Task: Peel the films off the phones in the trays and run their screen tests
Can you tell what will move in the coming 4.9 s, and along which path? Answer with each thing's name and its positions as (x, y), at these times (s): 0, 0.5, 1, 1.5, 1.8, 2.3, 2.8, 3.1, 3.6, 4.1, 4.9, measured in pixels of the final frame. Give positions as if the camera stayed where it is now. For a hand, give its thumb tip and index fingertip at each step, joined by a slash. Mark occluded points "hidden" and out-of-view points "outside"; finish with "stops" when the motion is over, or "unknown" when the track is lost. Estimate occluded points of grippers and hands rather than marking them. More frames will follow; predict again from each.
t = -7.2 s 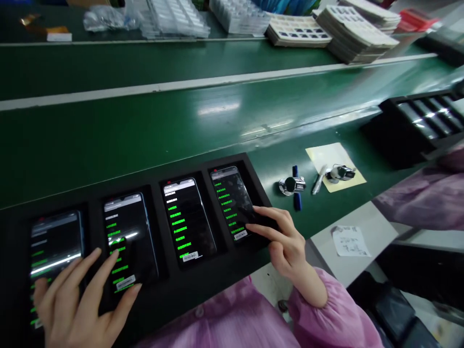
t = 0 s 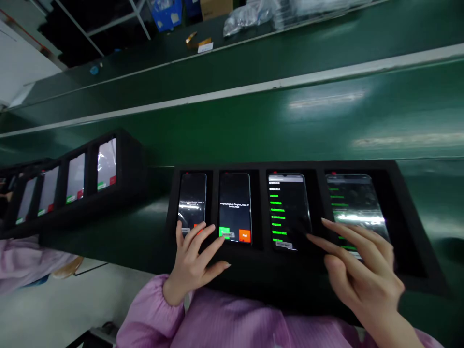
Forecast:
black foam tray of four phones: (279, 217) (279, 217) (279, 217) (279, 217) (279, 217) (279, 217) (279, 217) (279, 217) (279, 217) (279, 217) (255, 222)
left hand: (226, 258)/(224, 237) (173, 246)/(169, 227) (182, 210)/(181, 193) (236, 195)/(234, 183) (196, 207)/(195, 190) (187, 204)/(183, 188) (188, 202)/(186, 188) (188, 202)/(186, 188) (205, 202)/(205, 188) (222, 200)/(225, 188) unknown

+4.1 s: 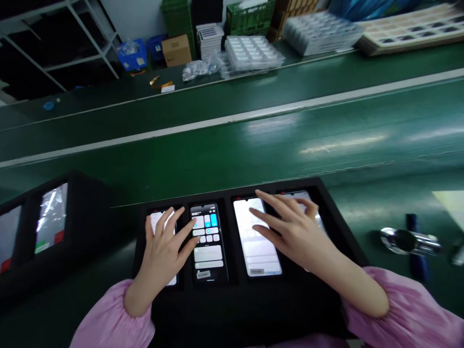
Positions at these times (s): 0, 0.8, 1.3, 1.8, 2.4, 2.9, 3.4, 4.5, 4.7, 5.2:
black foam tray of four phones: (232, 240) (232, 247) (308, 147) stops
clear screen film with barcode label: hidden hidden (308, 241) (308, 241) (312, 236) (339, 266) (309, 245) (309, 196) (313, 203) (305, 243)
clear screen film with barcode label: hidden hidden (257, 242) (257, 242) (257, 242) (257, 242) (257, 242) (239, 242) (245, 243) (260, 308)
right hand: (261, 220)/(255, 212) (353, 284)/(360, 243) (299, 188)/(292, 186) (284, 202)/(283, 205) (281, 201)/(279, 206) (358, 278)/(332, 282) unknown

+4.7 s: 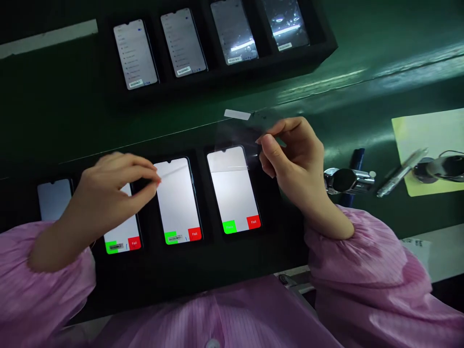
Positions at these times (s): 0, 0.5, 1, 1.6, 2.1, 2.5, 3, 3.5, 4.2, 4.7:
clear screen film with barcode label: (238, 140) (233, 192) (231, 174) (231, 163) (229, 195) stops
clear screen film with barcode label: (178, 200) (184, 260) (183, 268) (181, 265) (164, 259) (180, 220) (177, 149) (171, 168) (178, 178) (182, 197)
clear screen film with barcode label: (122, 227) (122, 227) (122, 227) (122, 227) (122, 227) (122, 227) (122, 227) (115, 210) (129, 211) (119, 262)
left hand: (153, 180)/(155, 183) (146, 265)/(158, 274) (144, 281)/(162, 287) (137, 294)/(161, 287) (93, 280)/(115, 281) (83, 220)/(88, 203) (30, 222)/(29, 199) (110, 174)/(112, 174) (115, 177)/(115, 174) (62, 287)/(84, 287)
right hand: (257, 135)/(267, 140) (255, 208)/(244, 193) (249, 184)/(248, 182) (249, 168)/(247, 167) (202, 282)/(187, 281) (195, 237)/(196, 245) (179, 134)/(189, 136) (176, 158)/(184, 160) (182, 174)/(191, 174) unknown

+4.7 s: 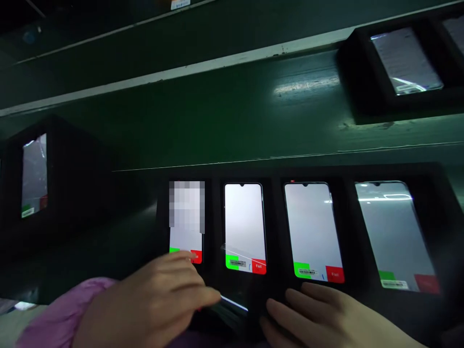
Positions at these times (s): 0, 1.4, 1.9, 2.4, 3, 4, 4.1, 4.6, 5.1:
clear screen film with barcode label: (236, 285) (258, 216) stops
clear screen film with barcode label: (186, 220) (187, 223) (158, 251) (190, 216) (188, 175) (187, 189) (188, 196) (189, 215) (189, 215)
left hand: (196, 299)/(218, 309) (177, 222)/(179, 227) (130, 243)/(136, 248) (145, 205)/(149, 192) (152, 221)/(165, 208) (134, 251)/(149, 239) (143, 254)/(154, 241) (168, 273)/(174, 255) (209, 266)/(216, 255)

